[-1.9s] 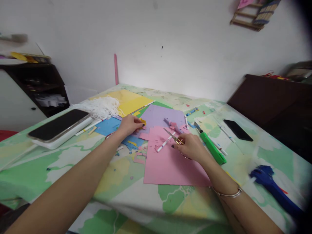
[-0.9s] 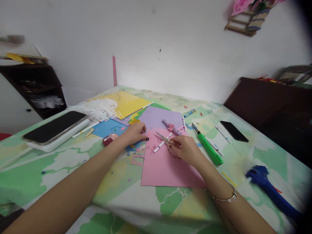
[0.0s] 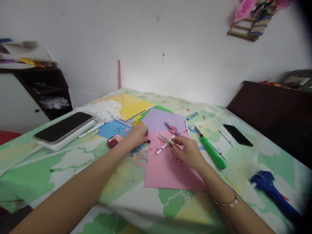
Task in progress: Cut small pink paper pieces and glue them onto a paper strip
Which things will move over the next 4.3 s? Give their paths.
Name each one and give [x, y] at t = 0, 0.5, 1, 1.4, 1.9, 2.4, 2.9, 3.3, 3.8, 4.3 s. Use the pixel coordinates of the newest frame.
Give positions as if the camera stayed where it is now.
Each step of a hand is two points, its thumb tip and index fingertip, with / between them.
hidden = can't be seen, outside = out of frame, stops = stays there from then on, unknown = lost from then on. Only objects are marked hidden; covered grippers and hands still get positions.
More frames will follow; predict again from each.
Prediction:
gold-handled scissors: [171, 143] [171, 143] [177, 153] [178, 154] [178, 153] [177, 153] [177, 153] [177, 153] [175, 152] [177, 150]
small pink paper piece: [149, 139] [150, 138] [164, 146] [172, 142] [171, 143] [171, 140] [171, 139] [170, 138] [168, 141] [165, 137]
left hand: [148, 140]/[147, 138] [150, 140]/[147, 138] [171, 139]/[162, 137] [171, 141]/[169, 140] [172, 137]/[171, 142] [172, 141]/[170, 142] [173, 142]/[170, 143] [173, 139]/[171, 141] [168, 144]/[169, 145] [163, 135]/[165, 136]
right hand: [176, 145]/[171, 147] [174, 145]/[169, 144] [168, 144]/[171, 144] [175, 138]/[176, 137] [176, 141]/[173, 139] [175, 138]/[173, 134] [174, 138]/[172, 136] [173, 141]/[171, 137] [172, 146]/[170, 141] [178, 141]/[175, 137]

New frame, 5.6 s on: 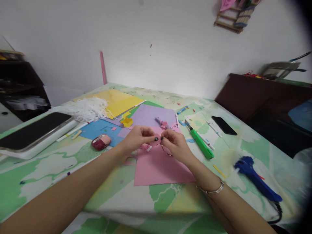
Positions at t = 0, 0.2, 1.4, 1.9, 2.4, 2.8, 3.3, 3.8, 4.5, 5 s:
gold-handled scissors: [165, 148] [163, 141] [164, 141] [166, 139] [166, 139] [166, 140] [165, 139] [165, 139] [185, 126] [170, 148]
small pink paper piece: [158, 137] [153, 133] [145, 126] [146, 123] [146, 123] [147, 124] [153, 129] [153, 131] [148, 126] [138, 119]
left hand: [159, 139]/[156, 140] [154, 131]/[151, 131] [147, 122]/[146, 126] [146, 122]/[148, 125] [146, 122]/[148, 125] [148, 125]/[149, 127] [154, 130]/[154, 133] [155, 131]/[154, 135] [150, 127]/[148, 131] [140, 119]/[141, 123]
right hand: [163, 140]/[161, 141] [166, 139]/[164, 140] [170, 132]/[161, 151] [174, 126]/[164, 151] [176, 126]/[164, 150] [176, 126]/[165, 151] [172, 130]/[159, 148] [175, 129]/[161, 148] [187, 120]/[179, 134] [178, 150]/[173, 151]

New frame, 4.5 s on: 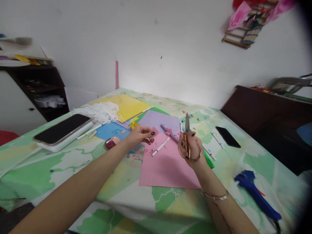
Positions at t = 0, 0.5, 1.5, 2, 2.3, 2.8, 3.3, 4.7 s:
gold-handled scissors: [188, 136] [173, 153] [172, 153] [172, 153] [172, 153] [172, 153] hidden hidden
small pink paper piece: [155, 132] [146, 125] [164, 139] [165, 139] [165, 139] [164, 140] [164, 141] [162, 142]
left hand: [157, 133]/[155, 136] [148, 125]/[148, 128] [164, 144]/[165, 132] [166, 143]/[162, 136] [165, 142]/[164, 141] [165, 142]/[164, 143] [166, 144]/[164, 144] [165, 145]/[161, 142]
right hand: [189, 131]/[182, 142] [181, 156]/[176, 157] [168, 144]/[167, 142] [168, 143]/[173, 141] [167, 143]/[170, 140] [165, 144]/[166, 143] [166, 142]/[165, 144] [164, 144]/[164, 144]

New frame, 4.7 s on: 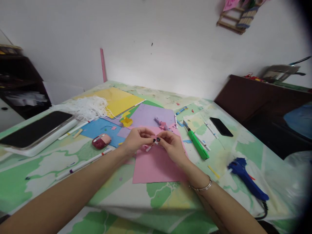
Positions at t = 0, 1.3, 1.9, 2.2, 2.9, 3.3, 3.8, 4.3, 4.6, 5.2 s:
gold-handled scissors: hidden [168, 137] [161, 140] [161, 140] [161, 140] [161, 139] [161, 140] [162, 140] stops
small pink paper piece: [156, 137] [144, 123] [155, 131] [155, 133] [156, 133] [155, 134] [156, 134] [156, 134] [155, 134] [152, 134]
left hand: [159, 139]/[155, 137] [146, 123]/[143, 121] [156, 132]/[156, 132] [156, 133]/[157, 134] [156, 134]/[157, 135] [157, 134]/[158, 135] [157, 134]/[158, 135] [156, 134]/[156, 136] [155, 136]/[156, 136] [151, 138]/[155, 138]
right hand: [158, 139]/[157, 138] [170, 143]/[169, 136] [152, 144]/[165, 147] [151, 144]/[163, 146] [152, 144]/[163, 146] [153, 143]/[163, 146] [152, 143]/[164, 147] [152, 144]/[165, 148] [153, 144]/[165, 149] [152, 147]/[165, 149]

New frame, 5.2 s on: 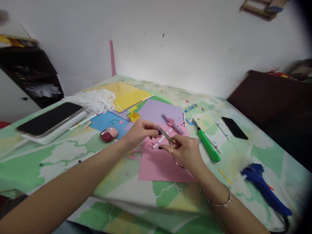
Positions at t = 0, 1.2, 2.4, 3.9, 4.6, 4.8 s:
gold-handled scissors: [171, 140] [171, 142] [176, 136] [170, 138] stops
small pink paper piece: [161, 131] [159, 133] [167, 135] [166, 130] stops
left hand: [159, 135]/[163, 135] [157, 136]/[159, 136] [168, 137]/[167, 137] [166, 130]/[164, 131] stops
right hand: [160, 144]/[173, 148] [162, 147]/[177, 149] [169, 138]/[170, 140] [167, 140]/[170, 142] [168, 140]/[171, 145] [168, 141]/[171, 145]

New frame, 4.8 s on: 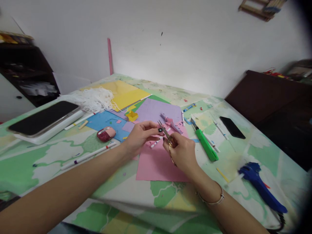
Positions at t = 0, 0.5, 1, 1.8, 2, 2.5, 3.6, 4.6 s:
gold-handled scissors: [169, 138] [169, 138] [171, 139] [170, 141] [170, 141] [171, 142] [175, 136] [178, 134]
left hand: [162, 130]/[161, 129] [162, 130]/[159, 131] [161, 132]/[158, 132] [158, 134]/[154, 133] [157, 135]/[154, 133] [156, 135]/[154, 134] [164, 131]/[164, 133] [165, 136]/[165, 136]
right hand: [167, 140]/[169, 144] [168, 140]/[171, 146] [170, 141]/[172, 146] [170, 142]/[174, 148] [170, 143]/[175, 149] [170, 143]/[174, 148] [167, 136]/[167, 137] [169, 134]/[171, 139]

